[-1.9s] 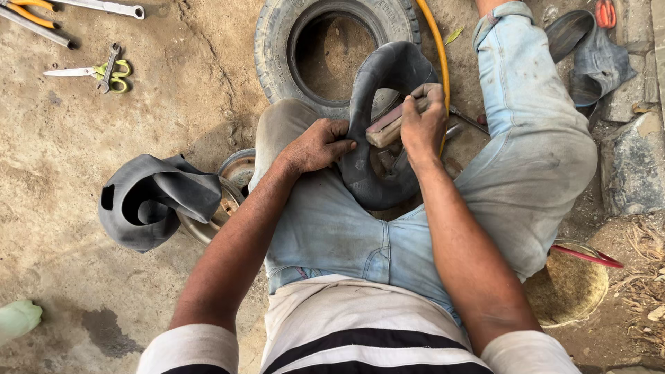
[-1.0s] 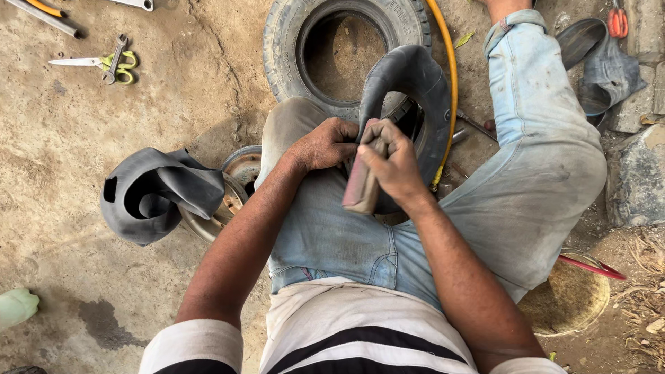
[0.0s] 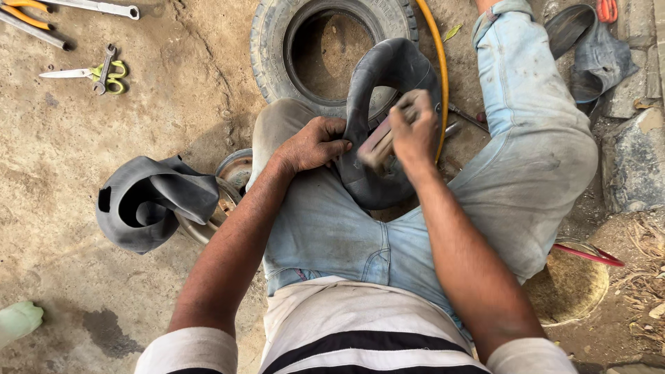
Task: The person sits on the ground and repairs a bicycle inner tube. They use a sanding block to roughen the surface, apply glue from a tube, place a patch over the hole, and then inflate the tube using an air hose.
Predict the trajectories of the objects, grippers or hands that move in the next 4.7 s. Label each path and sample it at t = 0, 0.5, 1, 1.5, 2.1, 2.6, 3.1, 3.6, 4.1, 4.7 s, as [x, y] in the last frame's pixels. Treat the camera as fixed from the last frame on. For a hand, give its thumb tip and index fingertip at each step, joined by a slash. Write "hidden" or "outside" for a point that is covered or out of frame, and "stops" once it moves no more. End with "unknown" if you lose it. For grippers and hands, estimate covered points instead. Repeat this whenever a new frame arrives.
wooden sanding block with reddish sandpaper: [381, 139] [347, 175] [376, 131] [381, 135] [369, 134] [390, 130] [354, 169] [382, 127] [383, 136] [371, 133]
right hand: [389, 112]/[394, 108] [354, 141]/[357, 137] [386, 102]/[390, 102] [390, 104]/[396, 100] [379, 106]/[384, 104] [397, 102]/[404, 99] [364, 133]/[368, 126] [388, 102]/[393, 98] [392, 105]/[397, 103] [380, 109]/[385, 107]

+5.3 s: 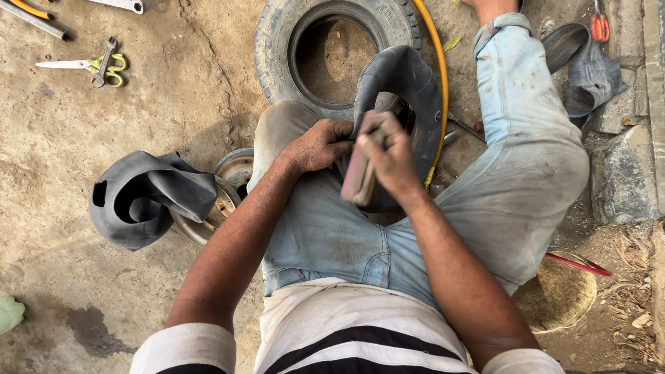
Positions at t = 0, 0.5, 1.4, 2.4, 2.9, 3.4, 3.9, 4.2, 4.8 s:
black rubber inner tube: [366, 98] [370, 100] [370, 95] [366, 101] [365, 97] [367, 97] [368, 102] [366, 96] [366, 121]
wooden sanding block with reddish sandpaper: [362, 169] [369, 145] [386, 135] [384, 132] [392, 132] [356, 172] [369, 147] [353, 173] [393, 124]
right hand: [371, 133]/[375, 129] [377, 121]/[381, 117] [395, 108]/[399, 104] [395, 108]/[401, 104] [407, 106]/[412, 103] [363, 146]/[366, 141] [376, 120]/[382, 118] [367, 140]/[371, 136] [398, 108]/[402, 114]

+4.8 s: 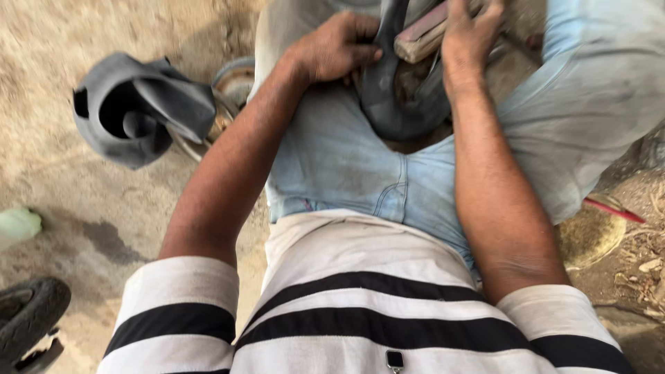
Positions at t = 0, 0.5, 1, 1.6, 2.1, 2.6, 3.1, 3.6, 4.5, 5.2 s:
black rubber inner tube: [391, 23] outside outside outside outside outside outside outside outside [392, 14]
wooden sanding block with reddish sandpaper: [426, 29] [387, 73] [390, 52] [404, 60] [388, 63] [430, 23] [402, 61] [393, 69] [424, 33] [418, 41]
left hand: [378, 58]/[382, 57] [381, 45]/[384, 45] [379, 51]/[379, 53] [379, 50]/[390, 40] [380, 52]/[389, 45] [374, 51]/[381, 51] [374, 53]/[386, 47] [374, 58]/[386, 53] stops
right hand: [436, 4]/[439, 14] [409, 24]/[422, 18] [410, 7]/[417, 4] [419, 13]/[425, 5] [406, 18]/[412, 11] outside [418, 23]/[424, 14] [412, 15]/[417, 8] outside [429, 8]/[434, 1]

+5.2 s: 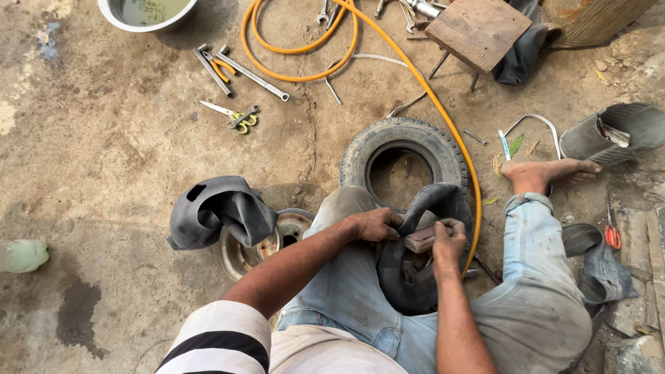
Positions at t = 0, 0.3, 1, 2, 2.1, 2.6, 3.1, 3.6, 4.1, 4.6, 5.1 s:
black rubber inner tube: [415, 215] [410, 214] [414, 194] [412, 208] [411, 208] [420, 201] [418, 204] [421, 200] stops
wooden sanding block with reddish sandpaper: [425, 238] [410, 237] [395, 241] [427, 230] [401, 247] [395, 241] [426, 228] [408, 240] [396, 241] [425, 230] [410, 240]
left hand: [397, 238]/[403, 235] [401, 228]/[410, 222] [398, 226]/[405, 221] [394, 233]/[395, 232] [394, 232]/[396, 230] [394, 232]/[399, 234] [394, 232]/[396, 233] [395, 229]/[405, 225] [397, 231]/[409, 226] [396, 229]/[403, 227] [397, 229]/[401, 227]
right hand: [436, 223]/[439, 221] [423, 215]/[426, 211] [413, 216]/[417, 212] [435, 214]/[438, 213] [415, 223]/[417, 221] [418, 219]/[422, 219] [438, 215]/[442, 215] [421, 223]/[425, 221] [417, 220]/[422, 218] [436, 217]/[440, 216] [424, 224]/[427, 221]

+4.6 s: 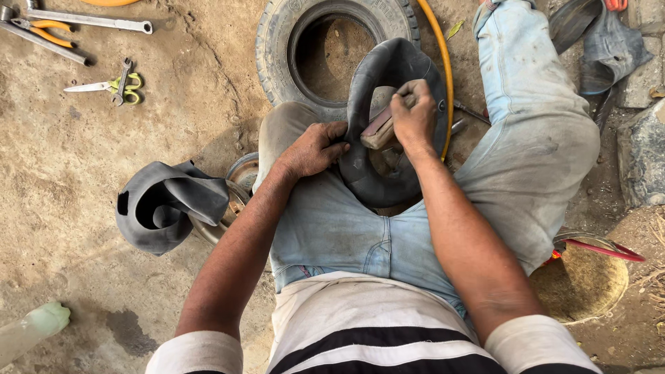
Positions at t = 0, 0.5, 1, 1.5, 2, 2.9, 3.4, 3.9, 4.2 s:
wooden sanding block with reddish sandpaper: [382, 124] [370, 148] [353, 167] [380, 127] [373, 137] [354, 161] [384, 125] [362, 155] [381, 125]
left hand: [348, 147]/[356, 138] [349, 146]/[353, 139] [346, 148]/[347, 141] [349, 147]/[343, 145] [348, 143]/[347, 140] stops
right hand: [387, 102]/[391, 97] [376, 121]/[378, 116] [365, 126]/[369, 123] [389, 104]/[393, 101] [377, 113]/[380, 107] [362, 122]/[367, 120] [391, 98]/[396, 94] [367, 125]/[371, 120] [389, 100]/[394, 96]

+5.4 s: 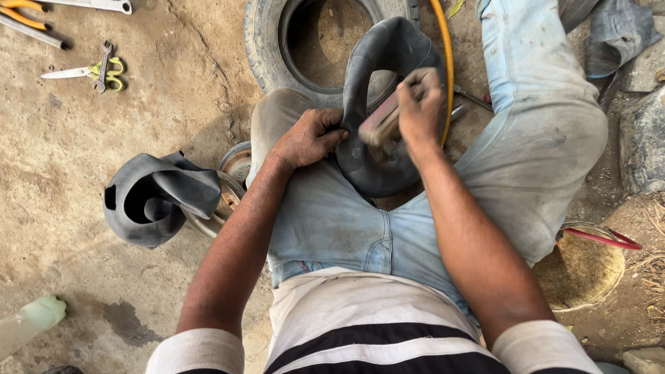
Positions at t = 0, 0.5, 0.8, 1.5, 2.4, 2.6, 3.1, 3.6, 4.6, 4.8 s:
black rubber inner tube: [355, 80] [357, 80] [358, 79] [354, 80] [343, 88] [325, 62] [329, 54] [332, 91] stops
wooden sanding block with reddish sandpaper: [382, 118] [355, 159] [368, 139] [375, 131] [412, 119] [436, 63] [634, 210] hidden hidden hidden
red and yellow glue tube: hidden hidden hidden [560, 244] [560, 244] [560, 244] hidden hidden [431, 205] [424, 211]
left hand: [345, 138]/[347, 135] [343, 136]/[351, 129] [345, 137]/[353, 131] [343, 134]/[351, 131] [336, 134]/[343, 129] [322, 129]/[324, 127] [320, 128]/[322, 114] [317, 123]/[316, 106] [399, 215]/[417, 188] [413, 239]/[412, 217]
right hand: [387, 96]/[391, 94] [365, 114]/[368, 110] [379, 98]/[382, 94] [384, 98]/[388, 95] [424, 88]/[430, 77] [413, 90]/[424, 65] [625, 187]/[614, 207] [527, 237]/[533, 238] [467, 186]/[468, 207] [450, 190]/[455, 206]

